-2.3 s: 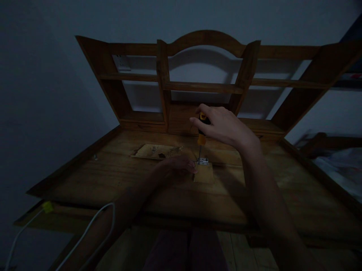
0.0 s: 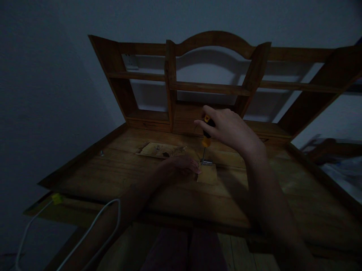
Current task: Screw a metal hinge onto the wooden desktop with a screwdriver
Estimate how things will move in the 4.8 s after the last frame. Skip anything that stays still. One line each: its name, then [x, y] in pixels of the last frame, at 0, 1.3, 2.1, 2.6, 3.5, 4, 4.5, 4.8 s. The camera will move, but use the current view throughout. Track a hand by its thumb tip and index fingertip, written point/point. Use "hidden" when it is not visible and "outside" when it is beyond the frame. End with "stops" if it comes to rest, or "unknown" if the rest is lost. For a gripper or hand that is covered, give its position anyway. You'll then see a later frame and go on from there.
right hand: [199, 122]/[202, 119] [206, 122]/[202, 122] [209, 116]/[206, 122] [207, 119]/[207, 122] [210, 124]/[201, 116] [205, 121]/[206, 117] [206, 118]/[206, 120] [212, 120]/[205, 113]

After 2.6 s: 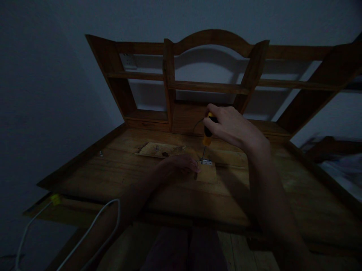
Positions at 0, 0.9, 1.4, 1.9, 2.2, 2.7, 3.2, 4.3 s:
right hand: [205, 118]/[206, 121] [209, 123]/[200, 115] [204, 120]/[204, 116] [204, 117]/[205, 119] [210, 119]/[204, 112] [211, 120]/[208, 120] [211, 125]/[201, 116] [205, 124]/[202, 116]

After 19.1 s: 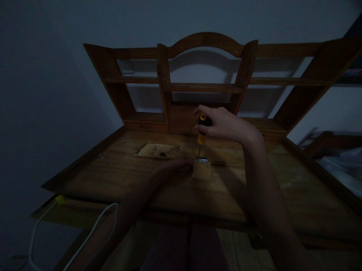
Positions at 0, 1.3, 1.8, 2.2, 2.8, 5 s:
right hand: [197, 128]/[193, 117] [200, 125]/[197, 119] [199, 123]/[195, 118] [202, 125]/[198, 121] stops

